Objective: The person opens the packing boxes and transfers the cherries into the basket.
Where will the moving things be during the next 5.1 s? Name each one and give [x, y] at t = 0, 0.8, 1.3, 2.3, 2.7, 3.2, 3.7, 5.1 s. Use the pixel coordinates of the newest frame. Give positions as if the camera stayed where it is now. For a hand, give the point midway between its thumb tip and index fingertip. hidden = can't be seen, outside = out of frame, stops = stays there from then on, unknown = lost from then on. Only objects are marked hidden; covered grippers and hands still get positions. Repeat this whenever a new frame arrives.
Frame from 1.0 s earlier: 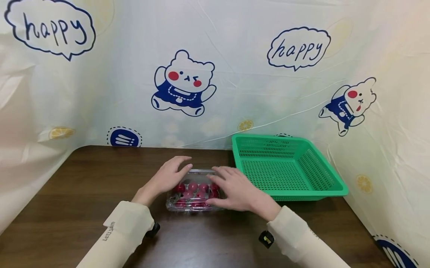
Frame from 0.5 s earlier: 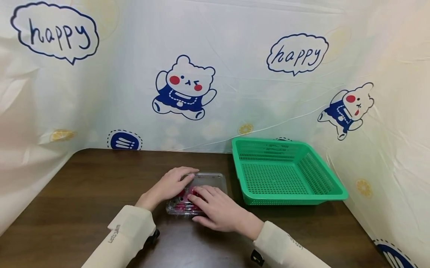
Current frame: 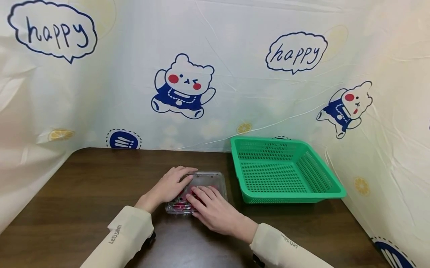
left hand: [188, 174] [185, 175] [183, 176] [184, 173] [182, 177] [178, 178] [176, 179] [178, 191]
right hand: [184, 206] [184, 205] [185, 205] [186, 205] [190, 201] [191, 199] [190, 194] [199, 184]

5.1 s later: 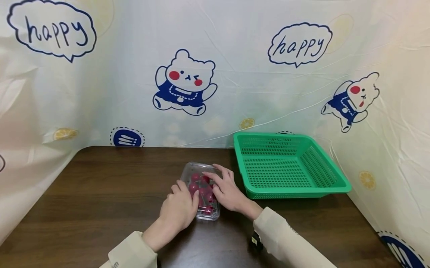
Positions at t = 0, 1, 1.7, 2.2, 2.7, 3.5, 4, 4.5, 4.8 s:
left hand: [182, 188] [188, 190] [207, 201] stops
right hand: [202, 181] [200, 180] [203, 177] [210, 180] [217, 186] [216, 191] [217, 196] stops

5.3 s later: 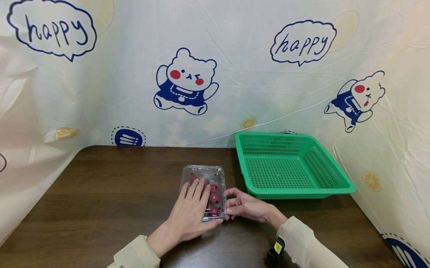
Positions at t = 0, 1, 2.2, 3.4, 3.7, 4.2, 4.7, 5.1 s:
left hand: [209, 203] [209, 202] [209, 200] [205, 185] [204, 184] [196, 188] [191, 180] [189, 182]

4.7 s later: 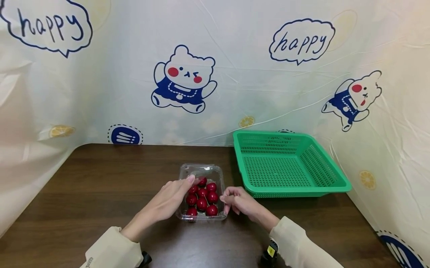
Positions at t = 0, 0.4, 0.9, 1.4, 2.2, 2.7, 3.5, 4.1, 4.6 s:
clear plastic clamshell box: [201, 193] [201, 193] [201, 192] [201, 191] [201, 191] [199, 191] [192, 190] [185, 191] [183, 192]
left hand: [189, 179] [187, 181] [185, 188] [180, 175] [182, 183] [174, 177] [148, 167] [147, 181] [149, 193]

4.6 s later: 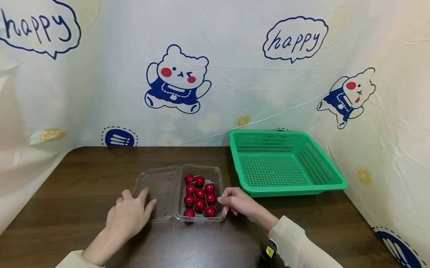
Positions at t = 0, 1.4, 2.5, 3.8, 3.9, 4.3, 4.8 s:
left hand: [144, 196] [146, 193] [171, 189] [169, 194] stops
right hand: [215, 202] [213, 203] [213, 203] [213, 202] [213, 203] [209, 195] [198, 183]

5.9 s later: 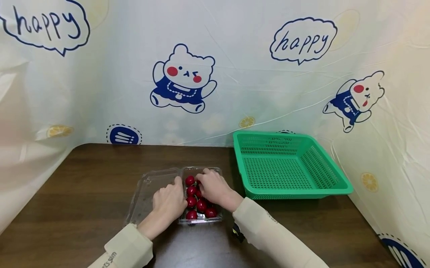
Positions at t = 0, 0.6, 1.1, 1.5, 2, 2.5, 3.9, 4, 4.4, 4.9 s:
red cherry: [200, 182] [201, 183] [200, 182] [200, 181] [201, 177] [205, 167] [248, 148] [251, 148] [261, 154] [271, 158]
right hand: [191, 184] [191, 189] [191, 188] [191, 187] [192, 179] [195, 169] [237, 149] [240, 149] [251, 155] [262, 160]

